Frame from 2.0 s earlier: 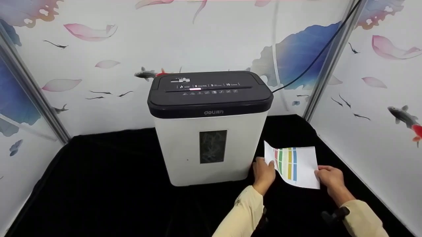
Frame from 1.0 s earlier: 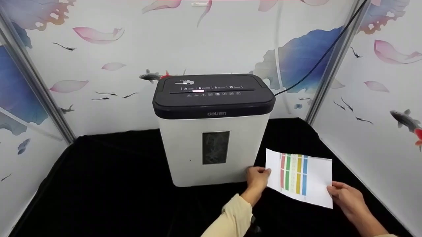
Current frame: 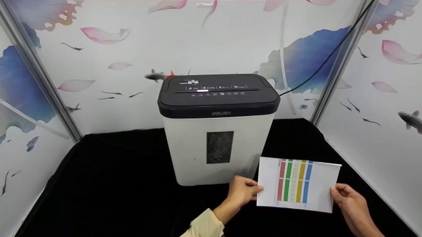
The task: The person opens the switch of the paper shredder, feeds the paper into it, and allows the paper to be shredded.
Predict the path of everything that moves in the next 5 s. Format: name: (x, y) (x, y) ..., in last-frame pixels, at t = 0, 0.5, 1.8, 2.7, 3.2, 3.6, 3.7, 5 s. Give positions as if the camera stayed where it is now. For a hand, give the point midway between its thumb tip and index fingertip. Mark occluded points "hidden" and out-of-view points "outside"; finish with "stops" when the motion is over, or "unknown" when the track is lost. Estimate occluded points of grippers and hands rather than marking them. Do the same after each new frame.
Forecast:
white paper sheet with colored stripes: (297, 184) (287, 182) (246, 163) (229, 134) (226, 108) (226, 79) (227, 77) hidden
left hand: (265, 188) (253, 188) (212, 176) (191, 148) (188, 126) (189, 99) (189, 97) unknown
right hand: (329, 186) (320, 187) (289, 162) (275, 132) (273, 108) unknown

